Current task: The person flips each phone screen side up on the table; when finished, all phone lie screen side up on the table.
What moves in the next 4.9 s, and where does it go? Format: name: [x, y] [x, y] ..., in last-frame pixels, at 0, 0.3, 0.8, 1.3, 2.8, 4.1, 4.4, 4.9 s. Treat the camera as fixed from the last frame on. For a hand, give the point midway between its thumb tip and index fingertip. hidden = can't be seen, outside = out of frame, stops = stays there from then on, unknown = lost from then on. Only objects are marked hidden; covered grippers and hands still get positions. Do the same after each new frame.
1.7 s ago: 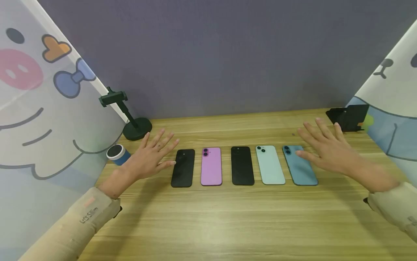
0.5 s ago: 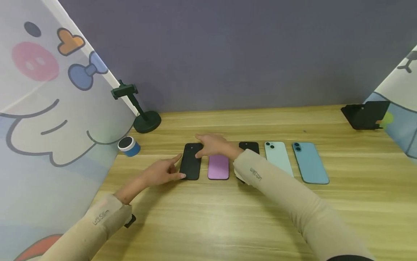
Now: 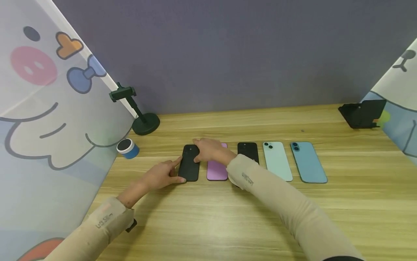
left hand: [181, 171] [182, 172] [183, 171] [183, 171] [185, 172] [198, 173] [197, 172] [195, 170]

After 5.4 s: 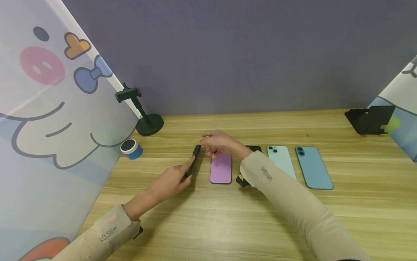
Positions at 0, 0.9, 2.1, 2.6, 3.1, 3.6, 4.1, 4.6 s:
black phone: [194, 160] [187, 148] [192, 150] [191, 156] [191, 161] stops
left hand: [191, 168] [174, 151] [183, 158] [182, 164] [182, 169] [181, 171] [183, 170] [185, 171]
right hand: [198, 140] [197, 143] [198, 139] [197, 146] [199, 152] stops

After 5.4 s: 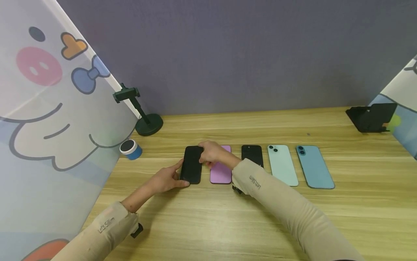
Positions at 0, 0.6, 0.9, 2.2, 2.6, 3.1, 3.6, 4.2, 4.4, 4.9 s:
left hand: [184, 174] [183, 173] [183, 173] [193, 163] [211, 172] [213, 176] stops
right hand: [197, 155] [197, 155] [197, 154] [223, 148] [227, 149] stops

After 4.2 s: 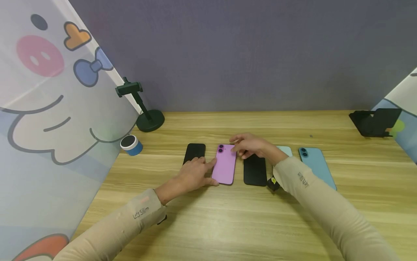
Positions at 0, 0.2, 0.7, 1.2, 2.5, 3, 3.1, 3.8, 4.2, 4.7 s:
pink phone: [224, 164] [224, 164] [225, 164] [225, 164] [227, 163] [226, 161] [226, 161] [224, 152] [223, 155] [221, 149]
left hand: [217, 174] [217, 174] [217, 174] [218, 174] [234, 176] [232, 173] [232, 173] [222, 162] [216, 157] [211, 150]
right hand: [230, 146] [231, 146] [230, 147] [230, 147] [231, 148] [230, 146] [229, 146] [231, 136] [234, 137] [233, 141]

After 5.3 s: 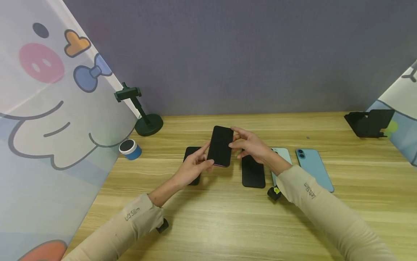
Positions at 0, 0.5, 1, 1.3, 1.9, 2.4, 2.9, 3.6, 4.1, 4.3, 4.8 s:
pink phone: [220, 146] [220, 150] [220, 153] [220, 156] [221, 160] [222, 162] stops
left hand: [211, 151] [211, 154] [212, 158] [213, 162] [214, 167] [215, 168] [216, 170] [217, 172] stops
right hand: [230, 135] [228, 137] [228, 141] [228, 146] [228, 150] stops

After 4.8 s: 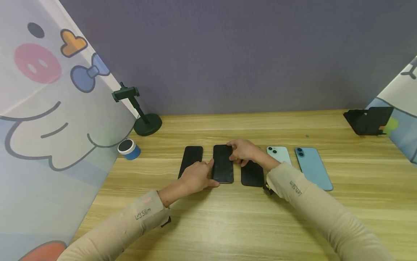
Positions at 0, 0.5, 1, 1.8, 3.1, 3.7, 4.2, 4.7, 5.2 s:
left hand: [216, 174] [216, 174] [215, 175] [213, 176] [247, 176] stops
right hand: [227, 152] [226, 151] [226, 152] [225, 153] [257, 148] stops

